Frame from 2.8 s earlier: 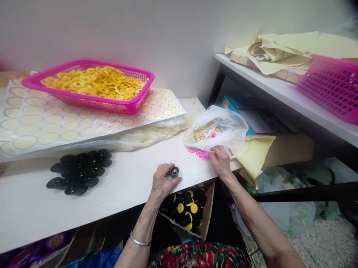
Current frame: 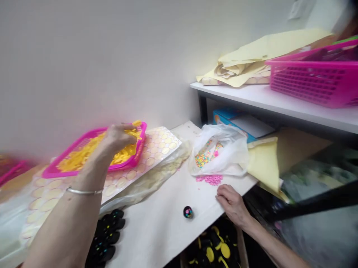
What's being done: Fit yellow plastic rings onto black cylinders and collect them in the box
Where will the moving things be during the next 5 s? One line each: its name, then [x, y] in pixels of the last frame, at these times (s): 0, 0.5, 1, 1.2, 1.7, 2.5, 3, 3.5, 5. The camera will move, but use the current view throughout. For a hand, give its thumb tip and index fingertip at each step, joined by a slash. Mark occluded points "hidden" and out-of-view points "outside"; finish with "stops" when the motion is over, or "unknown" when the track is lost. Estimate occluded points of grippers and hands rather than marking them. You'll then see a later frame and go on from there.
yellow plastic ring with tab: hidden hidden hidden hidden hidden hidden hidden [168, 220] [191, 214]
handful of yellow plastic rings: [133, 133] [182, 175] [178, 188] stops
handful of yellow plastic rings: hidden hidden hidden hidden [132, 153] [178, 169] [182, 175] stops
left hand: [137, 142]/[139, 132] [182, 183]/[185, 173] [177, 178]/[183, 168] [169, 173]/[175, 171] [133, 152]/[133, 144] [171, 175]/[174, 170] [166, 191]/[169, 192] [172, 223]/[173, 227] [195, 220]/[195, 213]
right hand: [221, 197]/[220, 202] [222, 199]/[221, 202] [220, 201]/[220, 204] [219, 201]/[219, 203] [218, 200]/[218, 202] [220, 199]/[221, 203] [225, 202]/[225, 205] [210, 236]/[208, 238] [192, 220]/[188, 217]

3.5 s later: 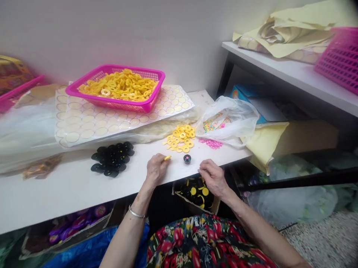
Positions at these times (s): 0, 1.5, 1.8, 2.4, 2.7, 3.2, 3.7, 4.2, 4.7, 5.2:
black cylinder: [187, 159] [186, 161] [187, 162] [187, 160] [188, 161] [188, 162] [188, 160] [202, 177] [224, 198] [222, 199]
yellow plastic ring with tab: [167, 158] [187, 158] [188, 159] [188, 158] [189, 158] [190, 157] [188, 156] [204, 175] [225, 196] [224, 197]
left hand: [170, 160]/[170, 164] [188, 164]/[190, 160] [188, 165]/[190, 160] [187, 155]/[190, 156] [187, 156]/[189, 156] [187, 153]/[189, 159] [189, 160]/[190, 158] [209, 182]/[206, 174] [230, 202]/[230, 196] [228, 203]/[230, 199]
right hand: [201, 171]/[199, 172] [188, 161]/[185, 159] [188, 161]/[186, 160] [188, 162]/[188, 152] [194, 158]/[196, 154] [188, 156]/[192, 155] [188, 156]/[190, 156] [212, 181]/[204, 169] [230, 202]/[220, 185] [225, 204]/[219, 185]

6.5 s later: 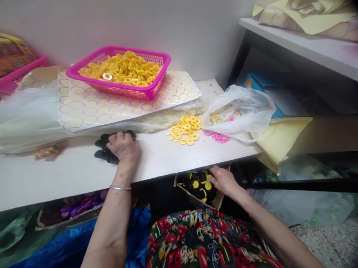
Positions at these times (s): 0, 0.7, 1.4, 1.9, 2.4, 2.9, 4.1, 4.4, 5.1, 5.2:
left hand: [136, 141]/[132, 138] [194, 155]/[190, 147] [195, 156]/[192, 149] [195, 156]/[193, 149] [196, 156]/[194, 150] [194, 156]/[195, 152] [193, 157]/[188, 147] [187, 149]/[184, 146] [182, 148]/[180, 147] [181, 148]/[180, 149]
right hand: [207, 177]/[210, 176] [211, 138]/[210, 137] [216, 140]/[214, 142] [209, 147]/[208, 150] [206, 147]/[204, 150] [193, 149]/[190, 153] [195, 140]/[193, 137] [196, 139]/[195, 137] [190, 153]/[193, 148] [189, 155]/[192, 151]

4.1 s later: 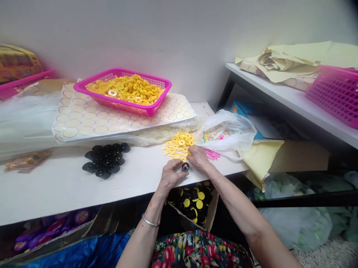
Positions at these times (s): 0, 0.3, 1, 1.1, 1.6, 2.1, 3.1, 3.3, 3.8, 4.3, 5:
black cylinder: [185, 167] [186, 167] [186, 167] [187, 168] [188, 166] [187, 169] [206, 190] [212, 198] [213, 205] [206, 202] hidden
yellow plastic ring with tab: hidden hidden [186, 163] [187, 165] [188, 163] [188, 166] [207, 187] [214, 195] [215, 204] [208, 200] hidden
left hand: [188, 172]/[184, 162] [183, 164]/[180, 160] [178, 162]/[176, 161] [178, 162]/[177, 163] [188, 161]/[185, 165] [188, 160]/[185, 165] [212, 197]/[211, 181] [216, 205]/[216, 189] [217, 215]/[220, 204] [209, 208]/[216, 201] [194, 154]/[197, 155]
right hand: [190, 156]/[189, 152] [191, 154]/[190, 153] [185, 168]/[189, 163] [184, 170]/[188, 166] [185, 168]/[186, 165] [187, 158]/[186, 163] [208, 170]/[202, 179] [218, 193]/[207, 192] [215, 212]/[204, 199] [205, 206]/[201, 195] [201, 197]/[201, 189]

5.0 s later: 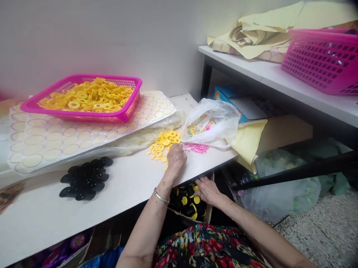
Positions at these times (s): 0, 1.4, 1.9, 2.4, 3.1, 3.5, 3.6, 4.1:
black cylinder: hidden hidden hidden hidden [181, 175] [188, 167] stops
left hand: [180, 154]/[184, 154] [104, 105]/[95, 105] [90, 197]/[84, 200] [104, 184]/[91, 192] [182, 178]/[181, 172] [191, 171]/[189, 164] stops
right hand: [196, 194]/[196, 185] [213, 160]/[212, 160] [203, 157]/[202, 157] [207, 153]/[206, 154] [206, 158]/[205, 161] [207, 156]/[206, 159] [207, 155]/[207, 159] [199, 159]/[198, 162]

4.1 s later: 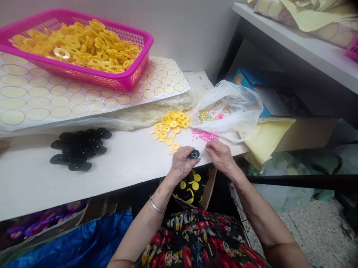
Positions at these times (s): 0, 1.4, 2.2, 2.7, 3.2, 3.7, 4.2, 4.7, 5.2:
black cylinder: [195, 154] [183, 163] [175, 160] [176, 160] [177, 161] [176, 160] [176, 161] [194, 180] [207, 199]
yellow plastic ring with tab: hidden hidden [176, 154] [175, 157] [177, 158] [176, 157] [176, 157] [197, 177] [209, 197]
left hand: [199, 159]/[197, 153] [186, 167]/[185, 161] [178, 165]/[175, 153] [171, 155]/[173, 155] [175, 155]/[177, 157] [175, 153]/[175, 156] [179, 162]/[172, 155] [200, 189]/[198, 173] [214, 208]/[217, 194]
right hand: [207, 149]/[205, 152] [179, 150]/[176, 147] [176, 156]/[178, 152] [174, 161]/[175, 160] [177, 150]/[176, 156] [175, 149]/[175, 155] [179, 153]/[181, 156] [204, 161]/[195, 173] [215, 211]/[198, 191]

